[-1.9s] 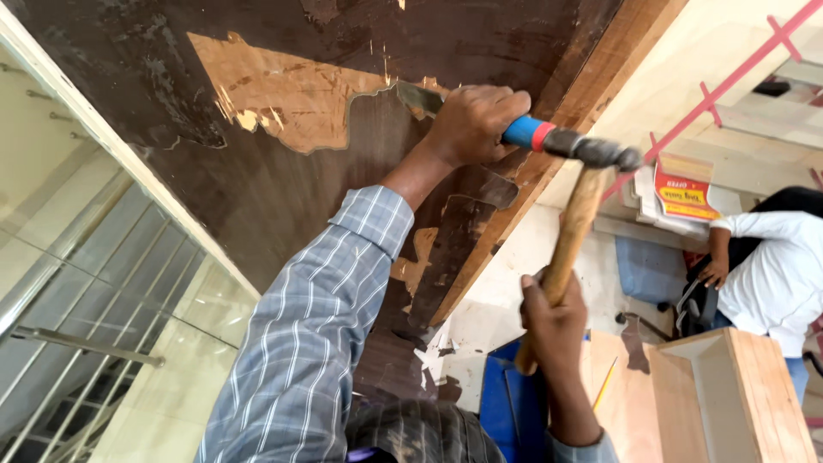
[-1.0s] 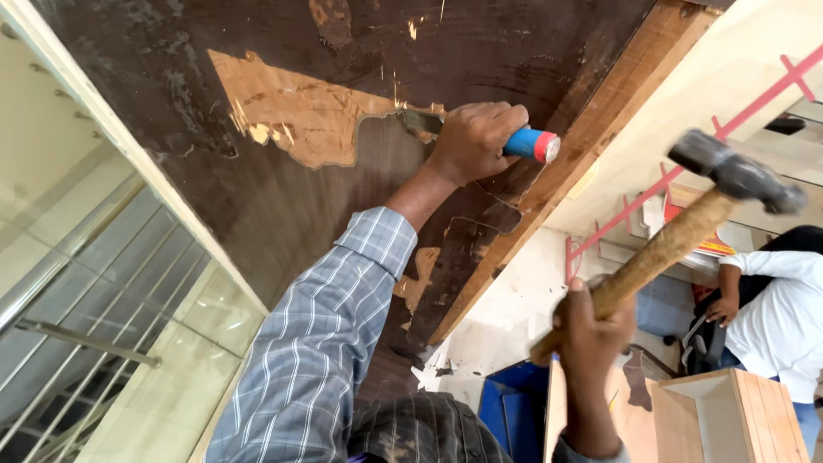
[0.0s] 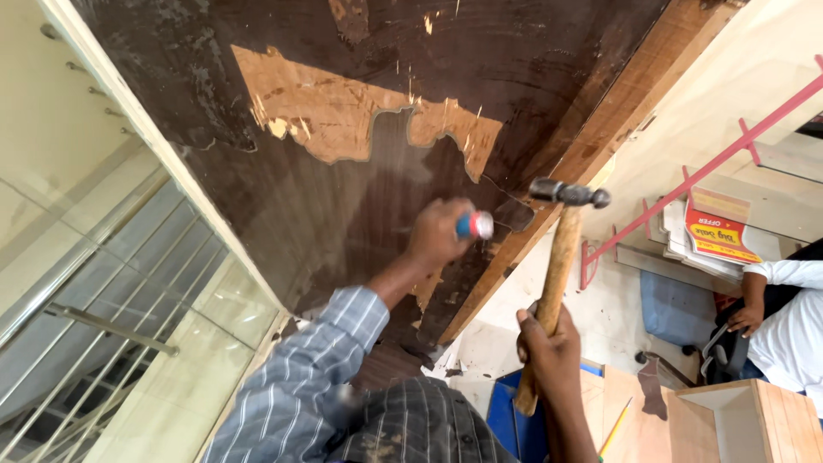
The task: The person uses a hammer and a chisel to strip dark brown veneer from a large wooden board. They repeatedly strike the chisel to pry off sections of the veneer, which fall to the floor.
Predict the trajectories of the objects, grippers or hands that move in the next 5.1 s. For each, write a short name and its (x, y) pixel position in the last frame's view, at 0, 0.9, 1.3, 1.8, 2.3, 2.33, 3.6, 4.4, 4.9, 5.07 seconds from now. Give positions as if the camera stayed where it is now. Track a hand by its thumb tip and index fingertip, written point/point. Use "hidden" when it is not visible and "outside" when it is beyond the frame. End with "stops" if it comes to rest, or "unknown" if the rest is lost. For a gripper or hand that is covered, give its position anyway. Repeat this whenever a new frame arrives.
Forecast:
wooden-handled ball-peen hammer: (557, 270) (575, 289) (667, 291) (659, 282) (692, 293) (677, 292) (590, 266) (581, 264) (593, 249) (651, 250)
chisel with blue and red handle: (457, 226) (504, 177) (507, 155) (509, 165) (508, 157) (508, 157) (498, 182) (496, 146) stops
left hand: (480, 233)/(472, 212) (527, 190)/(532, 177) (552, 161)/(541, 152) (550, 176)/(538, 165) (550, 160)/(539, 149) (548, 158)/(539, 148) (521, 187)/(521, 175) (548, 148)/(534, 145) (534, 141)/(520, 134) (534, 143)/(524, 135)
right hand: (521, 313)/(530, 314) (531, 324)/(537, 330) (579, 319)/(585, 327) (567, 303)/(575, 318) (592, 299)/(599, 313) (575, 297)/(583, 312) (540, 305)/(551, 308) (536, 304)/(549, 313) (548, 293)/(560, 297) (566, 278)/(580, 285)

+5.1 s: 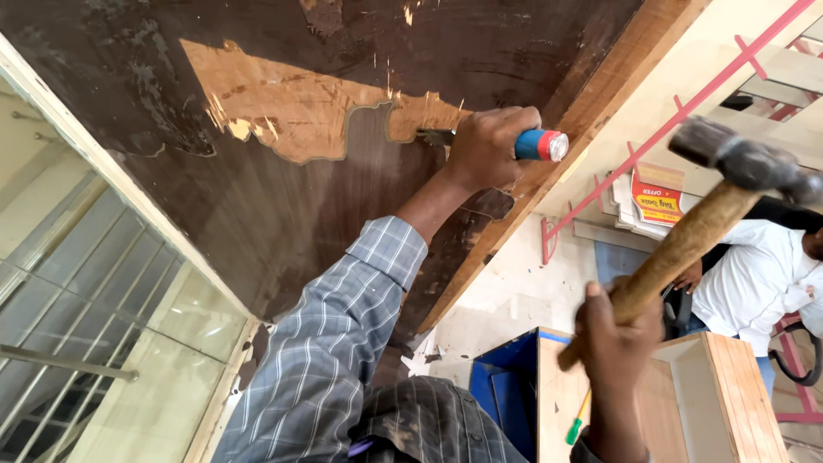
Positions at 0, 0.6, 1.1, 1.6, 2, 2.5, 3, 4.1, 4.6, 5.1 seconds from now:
wooden-handled ball-peen hammer: (675, 251) (626, 256) (663, 282) (613, 280) (583, 270) (640, 293) (576, 266) (557, 247) (569, 250) (540, 260)
chisel with blue and red handle: (499, 141) (484, 170) (496, 154) (497, 145) (491, 132) (498, 144) (497, 138) (493, 120) (467, 126) (456, 179)
left hand: (539, 138)/(530, 131) (508, 184)/(512, 173) (528, 173)/(531, 159) (531, 165)/(534, 148) (518, 145)/(518, 130) (529, 161)/(529, 150) (527, 159)/(529, 143) (529, 135)/(531, 121) (503, 134)/(498, 117) (495, 171)/(475, 171)
right hand: (585, 284)/(600, 289) (565, 294)/(576, 300) (586, 310)/(592, 319) (551, 307)/(561, 308) (534, 299)/(540, 302) (563, 308)/(566, 313) (525, 290)/(532, 295) (516, 278)/(522, 283) (533, 283)/(541, 293) (507, 289)/(513, 289)

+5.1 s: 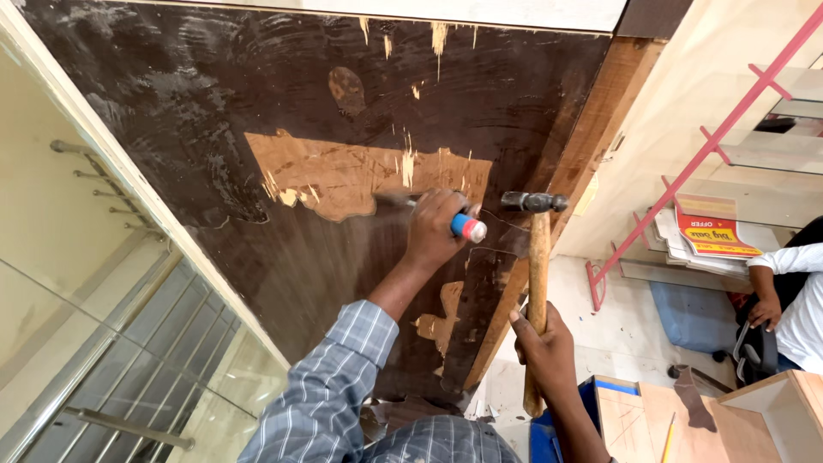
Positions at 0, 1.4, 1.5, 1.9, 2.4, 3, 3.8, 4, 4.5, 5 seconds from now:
wooden-handled ball-peen hammer: (539, 283) (474, 355) (469, 366) (436, 417) (427, 452) (455, 424) (462, 370) (438, 311) (337, 237) (324, 217)
chisel with blue and red handle: (447, 220) (307, 374) (285, 378) (284, 406) outside (329, 349) (328, 208) (345, 219) (361, 212) (362, 223)
left hand: (479, 208)/(462, 211) (338, 366)/(317, 364) (323, 367)/(301, 369) (306, 403)/(290, 391) (289, 461)/(275, 449) (345, 353)/(328, 335) (338, 215)/(323, 197) (353, 229)/(341, 210) (363, 226)/(363, 212) (375, 219)/(377, 214)
right hand: (512, 313)/(521, 314) (468, 402)/(476, 401) (461, 409)/(472, 410) (444, 459)/(454, 457) outside outside (450, 408)/(460, 406) (428, 356)/(446, 349) (345, 259)/(376, 249) (328, 234)/(351, 226)

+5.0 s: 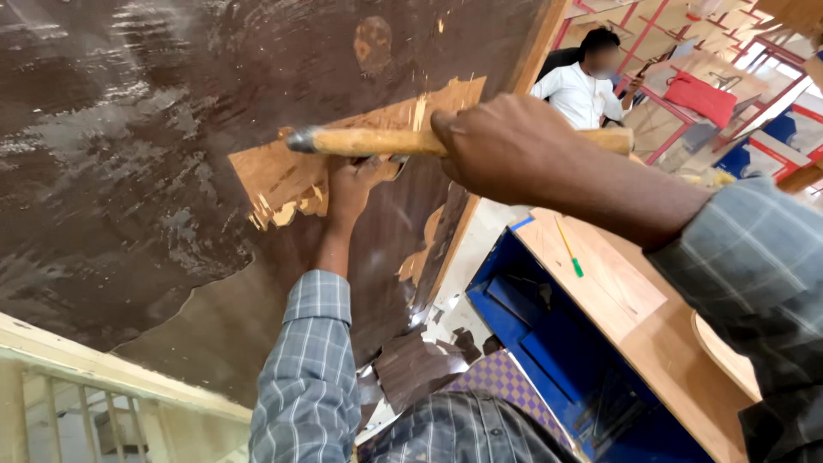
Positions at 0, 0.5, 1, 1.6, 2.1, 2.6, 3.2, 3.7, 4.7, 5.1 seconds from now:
wooden-handled ball-peen hammer: (418, 143) (398, 137) (392, 158) (525, 236) (509, 284) (504, 279) (500, 290) (496, 291) (502, 163) (503, 156)
chisel with blue and red handle: (366, 159) (372, 155) (375, 142) (382, 209) (398, 178) (437, 212) (447, 108) (438, 112) (429, 110) (418, 127)
left hand: (384, 147)/(379, 143) (393, 152)/(390, 145) (396, 160)/(391, 149) (396, 211)/(388, 205) (414, 175)/(395, 166) (441, 216)/(432, 203) (476, 117)/(461, 100) (470, 120)/(453, 100) (440, 132)/(441, 111) (433, 131)/(432, 114)
right hand: (444, 154)/(460, 135) (445, 156)/(463, 133) (442, 172)/(452, 152) (544, 276)/(559, 269) (523, 326)/(526, 334) (512, 317)/(517, 317) (512, 325)/(513, 321) (507, 328)/(512, 328) (535, 211)/(557, 193) (533, 198)/(558, 186)

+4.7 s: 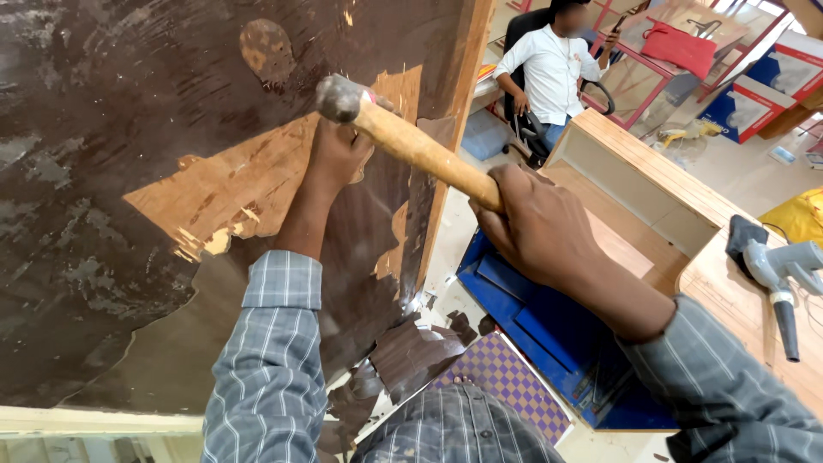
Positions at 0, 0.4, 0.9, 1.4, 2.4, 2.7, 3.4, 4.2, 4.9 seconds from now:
wooden-handled ball-peen hammer: (435, 158) (437, 149) (470, 131) (487, 136) (517, 135) (508, 127) (501, 154) (522, 127) (502, 113)
chisel with blue and red handle: (365, 103) (360, 122) (370, 104) (394, 109) (400, 121) (415, 90) (428, 89) (433, 81) (419, 73)
left hand: (380, 126)/(378, 103) (376, 124)/(372, 107) (393, 117)/(379, 87) (421, 119)/(398, 87) (408, 133)/(400, 93) (445, 113)/(423, 74) (456, 108)/(436, 66) (453, 96)/(435, 59) (448, 91)/(429, 50)
right hand: (474, 205)/(496, 184) (473, 190)/(499, 175) (510, 198)/(535, 177) (523, 211)/(543, 184) (529, 207)/(549, 190) (519, 201)/(534, 181) (505, 214)/(523, 212) (523, 192)/(546, 204) (504, 165)/(529, 170)

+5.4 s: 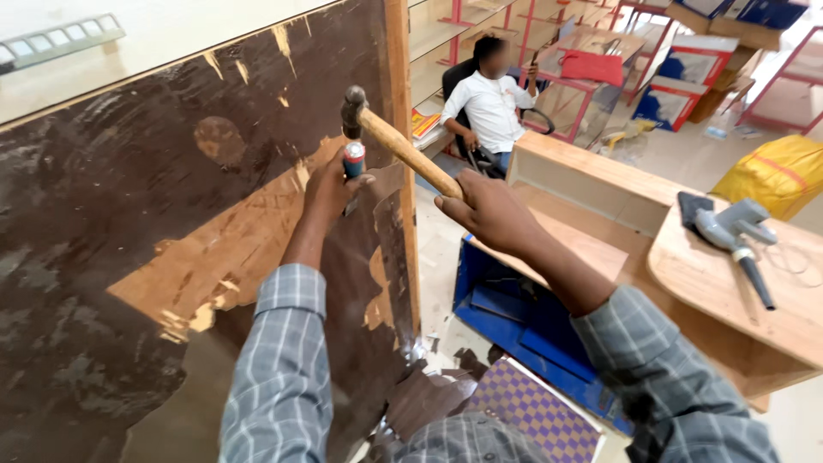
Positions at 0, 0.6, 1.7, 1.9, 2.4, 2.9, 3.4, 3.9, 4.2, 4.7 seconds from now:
wooden-handled ball-peen hammer: (415, 159) (467, 145) (506, 136) (477, 148) (484, 138) (470, 138) (471, 152) (471, 160) (452, 163) (433, 168)
chisel with blue and red handle: (354, 170) (393, 126) (397, 127) (395, 128) (375, 127) (371, 147) (371, 145) (370, 151) (367, 148) (357, 146)
left hand: (371, 176)/(353, 147) (411, 141)/(394, 109) (412, 141)/(399, 113) (409, 141)/(396, 112) (396, 131)/(378, 97) (390, 162)/(367, 126) (394, 159)/(370, 133) (394, 161)/(370, 137) (390, 157)/(363, 133) (384, 156)/(353, 127)
right hand: (436, 200)/(460, 197) (472, 190)/(492, 199) (497, 161)/(501, 173) (477, 181)/(486, 192) (475, 156)/(479, 164) (466, 171)/(477, 181) (470, 197)/(478, 201) (467, 209)/(475, 212) (463, 213)/(478, 214) (441, 204)/(460, 203)

